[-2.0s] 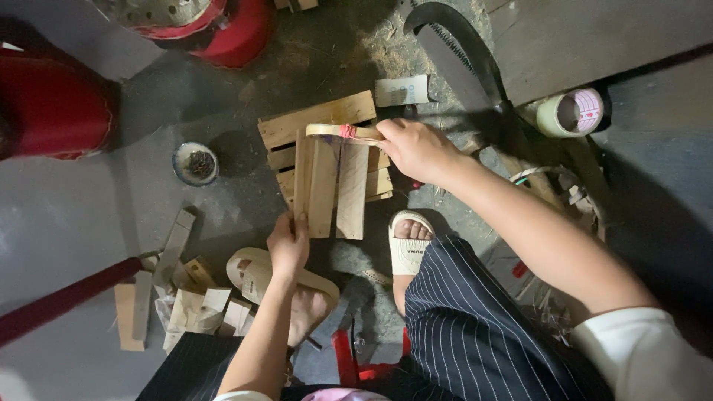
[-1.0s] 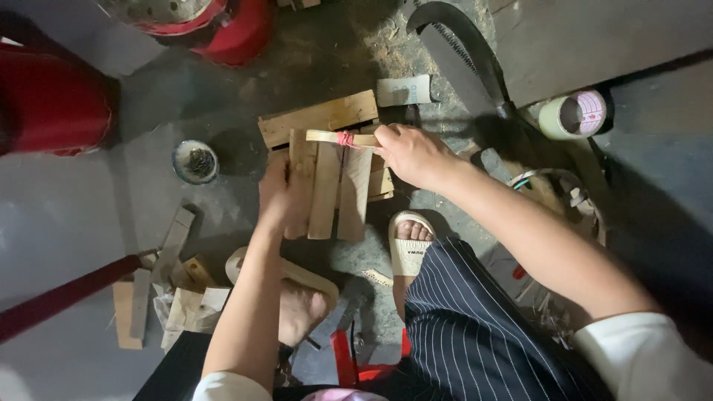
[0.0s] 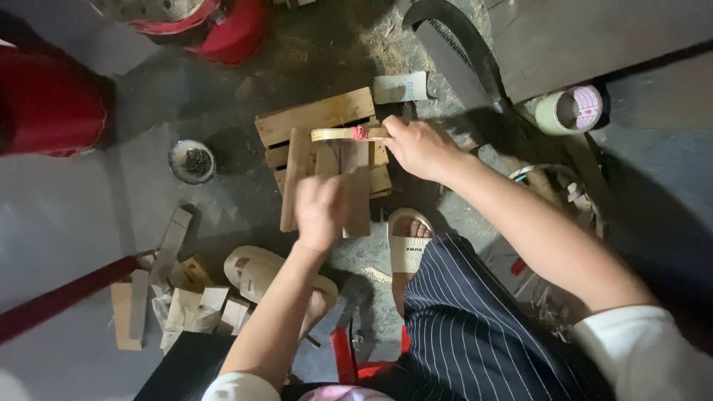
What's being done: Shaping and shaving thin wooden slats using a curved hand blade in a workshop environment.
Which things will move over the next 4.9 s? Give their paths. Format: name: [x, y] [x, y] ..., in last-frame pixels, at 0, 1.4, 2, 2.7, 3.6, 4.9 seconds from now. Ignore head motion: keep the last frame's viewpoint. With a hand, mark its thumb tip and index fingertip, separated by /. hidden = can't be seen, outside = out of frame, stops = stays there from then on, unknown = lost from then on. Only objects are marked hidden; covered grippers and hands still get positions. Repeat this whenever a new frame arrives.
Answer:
wooden slat assembly with bamboo hoop: [329, 169] [325, 178] [320, 178] [318, 183] [321, 182] [320, 178]
claw hammer: hidden [475, 177] [473, 168] [396, 174] [388, 170] [432, 190]
left hand: [343, 197]/[340, 180] [350, 156]/[348, 143] [361, 144]/[362, 139] [357, 147]/[359, 137] [364, 151]/[365, 140] [367, 150]/[368, 141]
right hand: [385, 145]/[389, 137] [475, 194]/[486, 182] [475, 184]/[481, 175] [405, 189]/[403, 176] [382, 180]/[387, 164] [405, 194]/[407, 176]

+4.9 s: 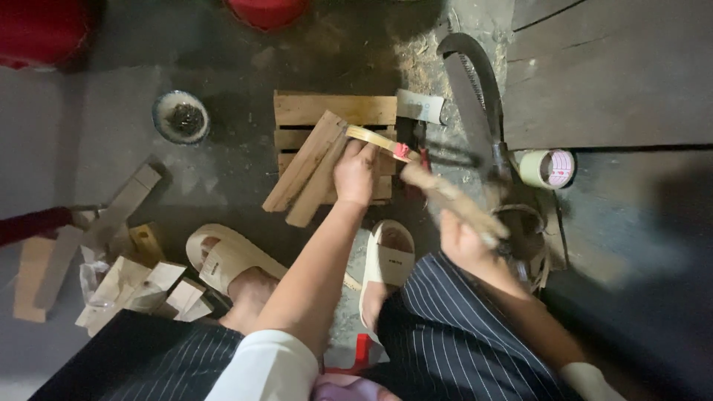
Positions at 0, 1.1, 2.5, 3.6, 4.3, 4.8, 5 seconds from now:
wooden slat assembly with bamboo hoop: [324, 165] [332, 143] [332, 145] [329, 150] stops
claw hammer: [455, 203] [444, 164] [443, 177] [426, 182] [427, 187] [434, 191] [424, 188]
left hand: [380, 150]/[381, 141] [329, 198]/[344, 170] [364, 184]/[361, 171] [378, 171]/[378, 165] stops
right hand: [427, 201]/[431, 183] [448, 182]/[449, 183] [433, 189]/[434, 188] [420, 191]/[425, 190] [418, 191]/[423, 189] [418, 191]/[421, 192] [411, 188]/[410, 189]

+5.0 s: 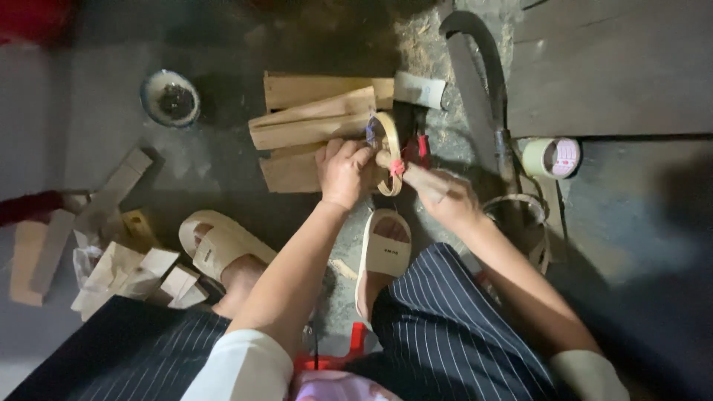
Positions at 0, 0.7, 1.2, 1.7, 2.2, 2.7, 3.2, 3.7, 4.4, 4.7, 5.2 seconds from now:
claw hammer: [421, 179] [433, 183] [424, 178] [424, 179] [479, 169] [471, 183] [465, 197] stops
left hand: [373, 159]/[376, 155] [376, 158]/[374, 150] [375, 158]/[375, 155] [375, 159]/[374, 154] [322, 174]/[321, 149] [266, 164]/[236, 138] [257, 126]/[246, 128] [261, 147]/[237, 128] [195, 227]/[181, 216] [138, 231]/[106, 235] [175, 260]/[153, 274]
right hand: [408, 180]/[407, 181] [418, 177]/[409, 170] [406, 180]/[408, 179] [413, 184]/[417, 183] [476, 184]/[487, 173] [426, 178]/[432, 166] [387, 184]/[385, 183] [391, 176]/[387, 175] [391, 181]/[391, 176] [398, 195]/[411, 173] [377, 252]/[374, 248]

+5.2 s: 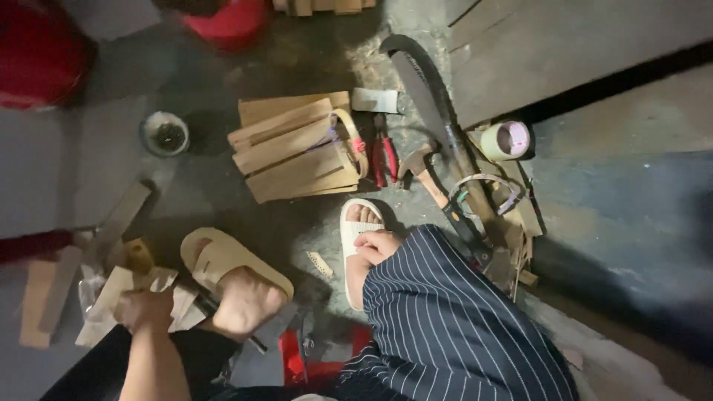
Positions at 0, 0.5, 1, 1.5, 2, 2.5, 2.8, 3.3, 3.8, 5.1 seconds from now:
wooden slat assembly with bamboo hoop: [299, 153] [299, 153] [299, 153] [299, 153] [299, 153] [299, 153] [298, 146] [291, 134] stops
single wooden slat: hidden hidden hidden hidden hidden hidden [111, 235] [280, 188] [329, 192] [319, 186]
left hand: [174, 283]/[153, 300] [200, 292]/[160, 278] [203, 289]/[186, 286] [168, 278]/[174, 278] [216, 304]/[191, 285] [144, 256]/[140, 266] [79, 210]/[48, 201] [235, 124]/[250, 111] [317, 231]/[303, 210] [284, 211]/[271, 201]
right hand: [360, 249]/[357, 247] [360, 254]/[356, 249] [360, 253]/[355, 250] [359, 255]/[354, 250] [357, 250]/[352, 245] [372, 217]/[365, 214] [355, 176]/[348, 164] [363, 165]/[370, 151] [322, 209]/[324, 205] [339, 186]/[341, 186]

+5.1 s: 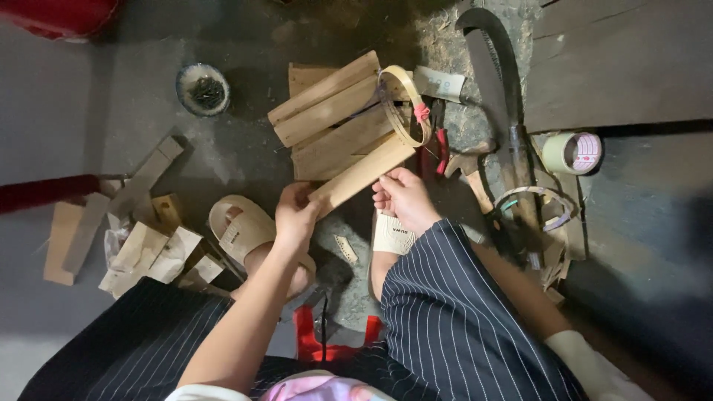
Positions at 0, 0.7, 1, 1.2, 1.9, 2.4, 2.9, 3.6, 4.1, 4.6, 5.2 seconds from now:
single wooden slat: [361, 175] [359, 165] [357, 165] [356, 165] [375, 209] [348, 239] [353, 244] [351, 240] [330, 225] [371, 189] [332, 185]
curved hand blade: [508, 85] [508, 85] [508, 85] [508, 85] [508, 85] [508, 85] [508, 85] [515, 70] [632, 69] [334, 181] [405, 183]
left hand: [321, 199]/[307, 184] [321, 189]/[299, 182] [316, 188]/[297, 179] [315, 189]/[298, 180] [358, 260]/[349, 235] [344, 262]/[354, 251] [327, 241]/[367, 261] [326, 244]/[367, 265] [361, 276]/[365, 216] [371, 239]/[369, 242] [308, 198]/[348, 201]
right hand: [382, 178]/[383, 177] [394, 168]/[394, 165] [402, 167]/[401, 164] [402, 167]/[401, 163] [380, 211]/[378, 207] [465, 181]/[464, 177] [463, 189]/[470, 185] [516, 165]/[525, 153] [523, 219]/[526, 241] [392, 235]/[383, 226] [410, 252]/[399, 201]

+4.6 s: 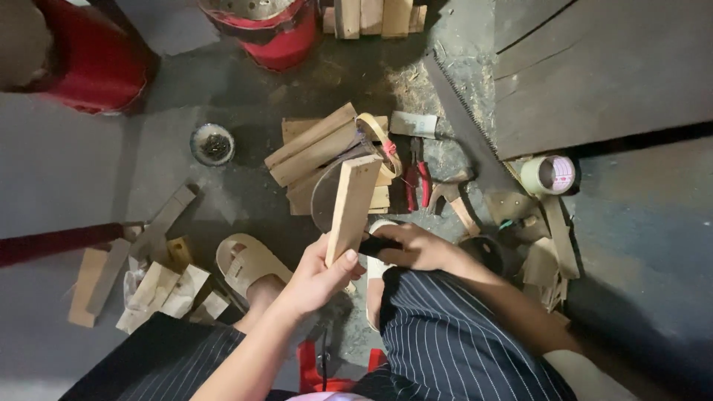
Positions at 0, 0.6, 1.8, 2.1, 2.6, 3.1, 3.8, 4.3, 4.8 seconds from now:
single wooden slat: [352, 209] [318, 208] [354, 198] [350, 226] [341, 256] [331, 268] [325, 275] [346, 264] [343, 229]
curved hand blade: [323, 206] [382, 202] [308, 249] [331, 218] [338, 208] [353, 199] [340, 204] [359, 210] [431, 241]
left hand: [355, 253]/[354, 257] [298, 219]/[333, 221] [332, 218]/[346, 251] [326, 241]/[340, 260] [322, 263]/[344, 254] [314, 274]/[338, 267] [308, 277]/[331, 274] [299, 326]/[329, 287] [313, 239]/[335, 237]
right hand: [377, 252]/[370, 245] [390, 264]/[380, 220] [353, 296]/[355, 215] [362, 265]/[380, 195] [366, 263]/[391, 196] [372, 257]/[378, 201] [370, 259]/[373, 207] [404, 284]/[386, 217] [420, 258]/[408, 261]

